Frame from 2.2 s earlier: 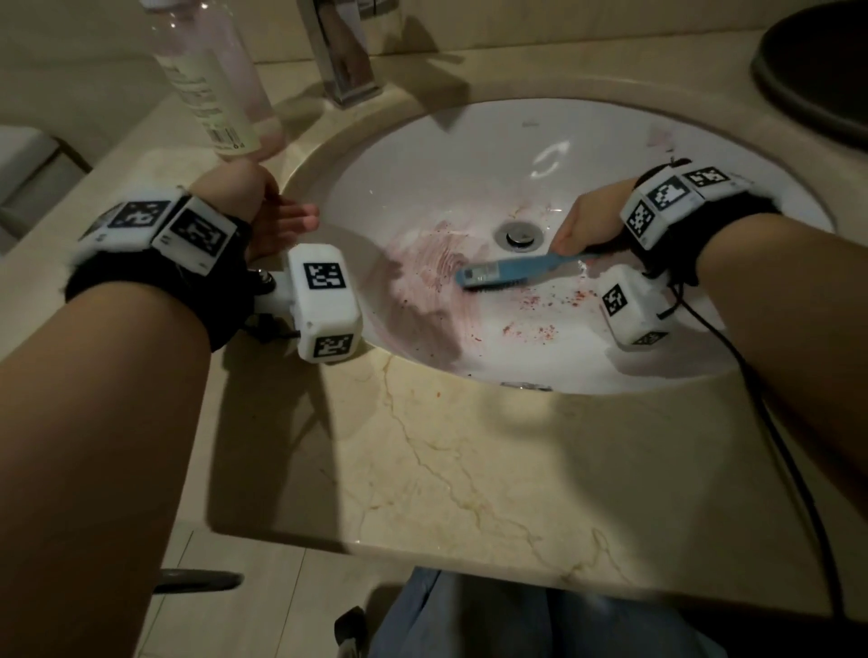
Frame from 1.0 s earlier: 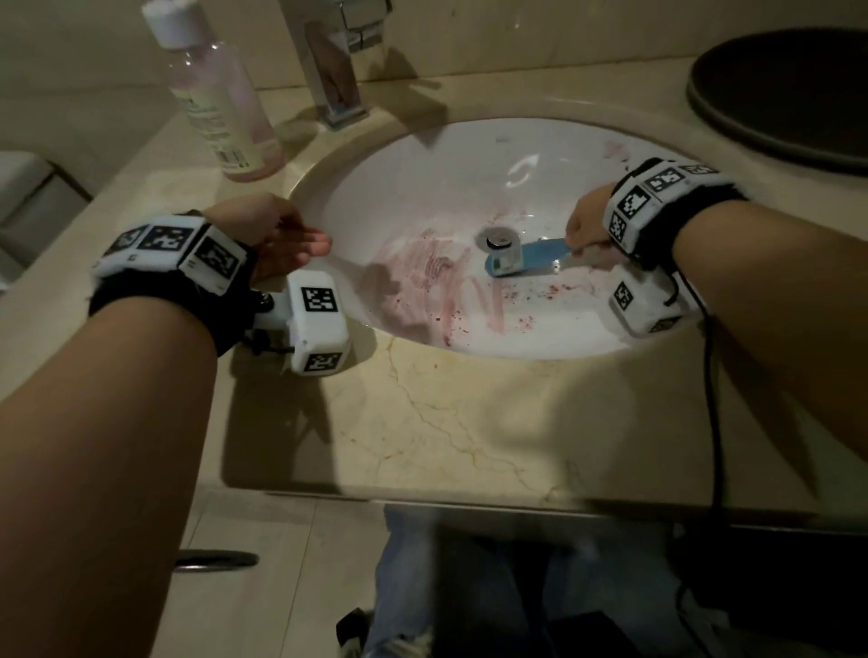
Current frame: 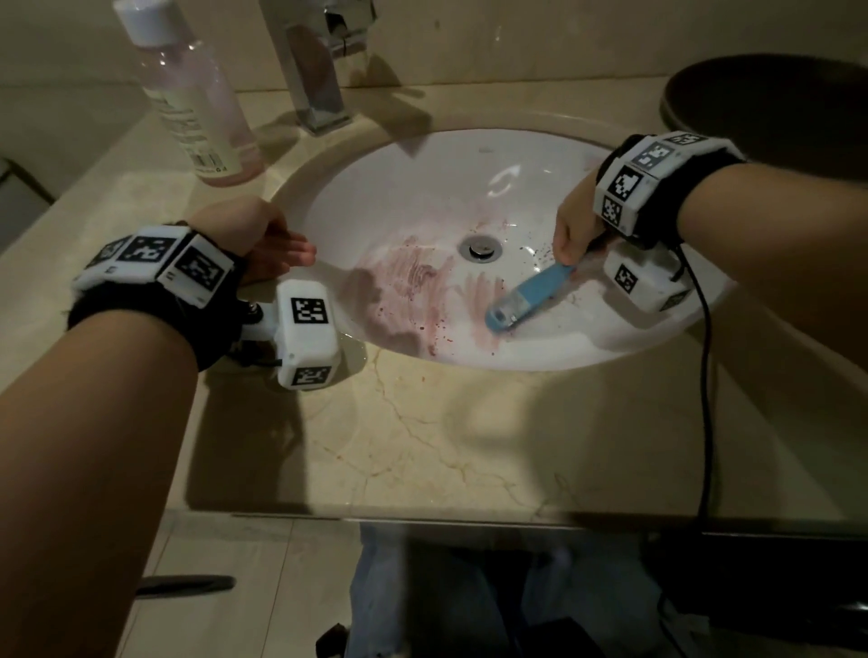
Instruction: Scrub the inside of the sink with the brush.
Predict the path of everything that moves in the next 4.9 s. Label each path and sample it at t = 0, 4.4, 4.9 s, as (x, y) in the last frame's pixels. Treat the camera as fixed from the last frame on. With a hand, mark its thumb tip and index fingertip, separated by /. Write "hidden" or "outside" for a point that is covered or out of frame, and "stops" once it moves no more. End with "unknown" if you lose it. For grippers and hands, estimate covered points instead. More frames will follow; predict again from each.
blue scrub brush: (536, 290) hidden (540, 209)

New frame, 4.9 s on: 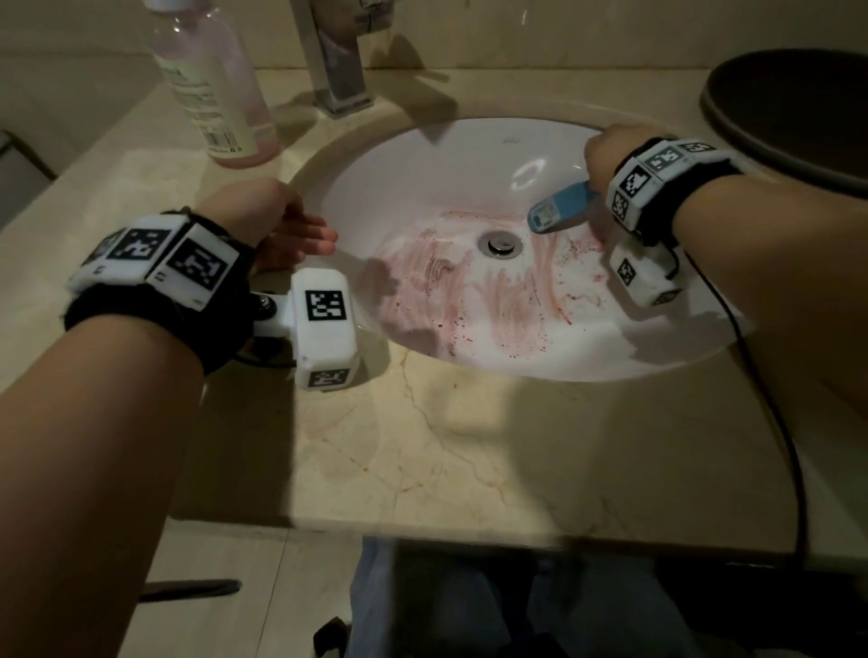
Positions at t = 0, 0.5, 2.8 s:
blue scrub brush: (567, 205) (567, 215) (586, 244)
right hand: (598, 173)/(600, 164) (607, 169)/(614, 180) (625, 224)/(640, 219)

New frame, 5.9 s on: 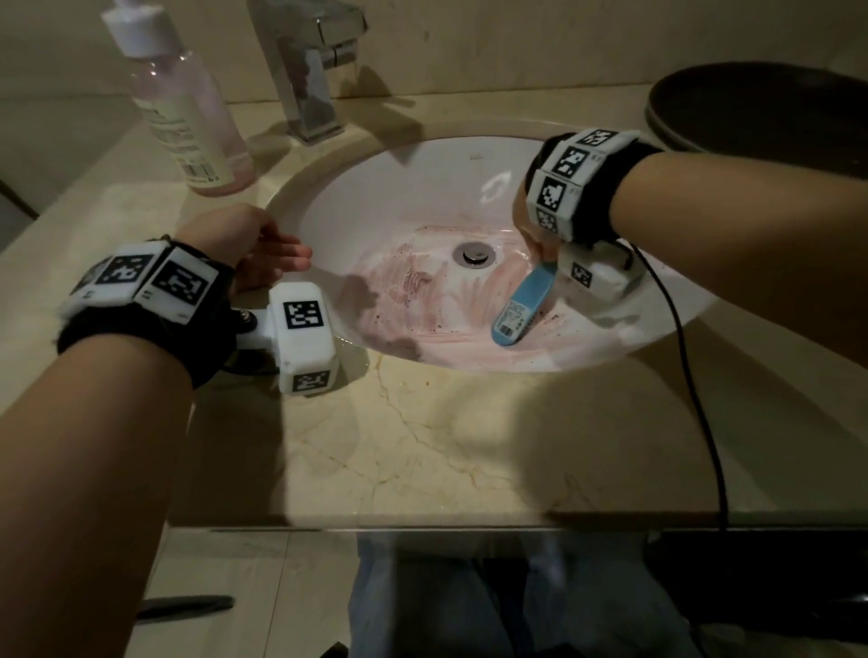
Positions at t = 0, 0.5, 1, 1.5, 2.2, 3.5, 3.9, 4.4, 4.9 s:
blue scrub brush: hidden (433, 295) (549, 259) (572, 120) (550, 143) (579, 120) (675, 172) (649, 151) (622, 135)
left hand: (270, 232)/(298, 245) (273, 232)/(298, 242) (270, 229)/(298, 242) (531, 158)/(540, 211) (498, 181)/(527, 185) (580, 47)/(587, 44) (687, 101)/(657, 131) (645, 81)/(642, 94) (610, 76)/(625, 76)

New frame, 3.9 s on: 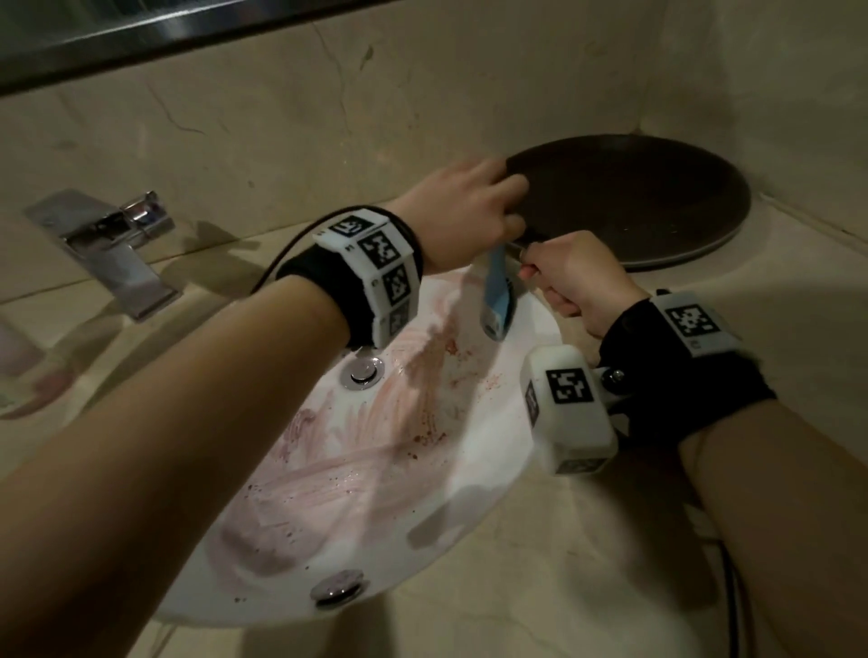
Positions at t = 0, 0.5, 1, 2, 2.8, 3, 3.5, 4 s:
blue scrub brush: (498, 282) (470, 264) (441, 253) (448, 342) (410, 305) (397, 306) (461, 314) (437, 313)
left hand: (477, 223)/(473, 243) (437, 207)/(447, 212) (405, 207)/(425, 200) (393, 312)/(389, 319) (367, 271)/(370, 272) (351, 266)/(359, 266) (435, 254)/(442, 250) (432, 265)/(450, 262)

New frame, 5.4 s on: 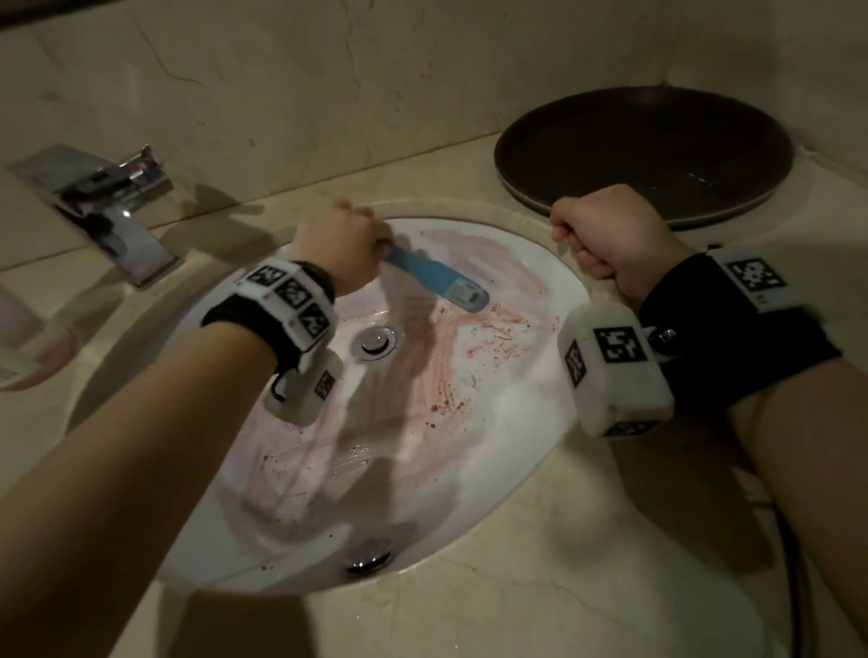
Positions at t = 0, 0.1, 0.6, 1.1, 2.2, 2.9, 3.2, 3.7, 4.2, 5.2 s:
blue scrub brush: (430, 273) (407, 285) (453, 371) (439, 354) (431, 334) (467, 370) (430, 317) (476, 372) (391, 315) (399, 416)
left hand: (384, 239)/(393, 241) (352, 265)/(362, 270) (392, 357)/(393, 375) (382, 355)/(376, 371) (378, 346)/(370, 361) (411, 365)/(404, 382) (382, 332)/(370, 340) (418, 373)/(422, 387) (353, 323)/(337, 335) (329, 407)/(326, 417)

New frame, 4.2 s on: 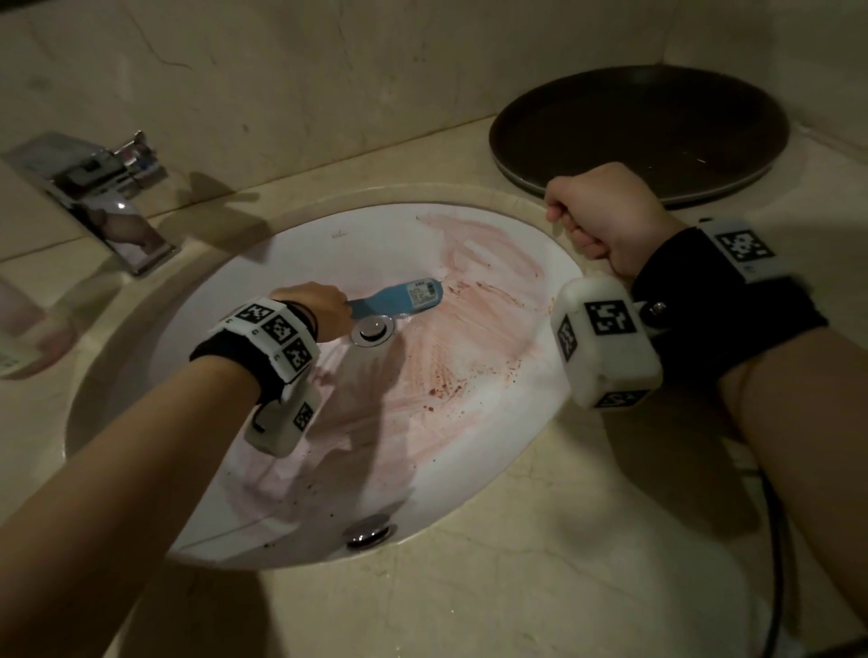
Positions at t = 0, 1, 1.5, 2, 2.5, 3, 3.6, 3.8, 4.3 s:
blue scrub brush: (388, 301) (397, 400) (380, 390) (439, 332) (418, 385) (434, 384) (373, 304) (363, 292) (366, 296)
left hand: (351, 310)/(335, 322) (328, 392)/(325, 401) (311, 382)/(303, 396) (385, 341)/(383, 355) (351, 377)/(346, 391) (364, 382)/(363, 391) (332, 322)/(321, 333) (319, 304)/(314, 310) (323, 302)/(316, 309)

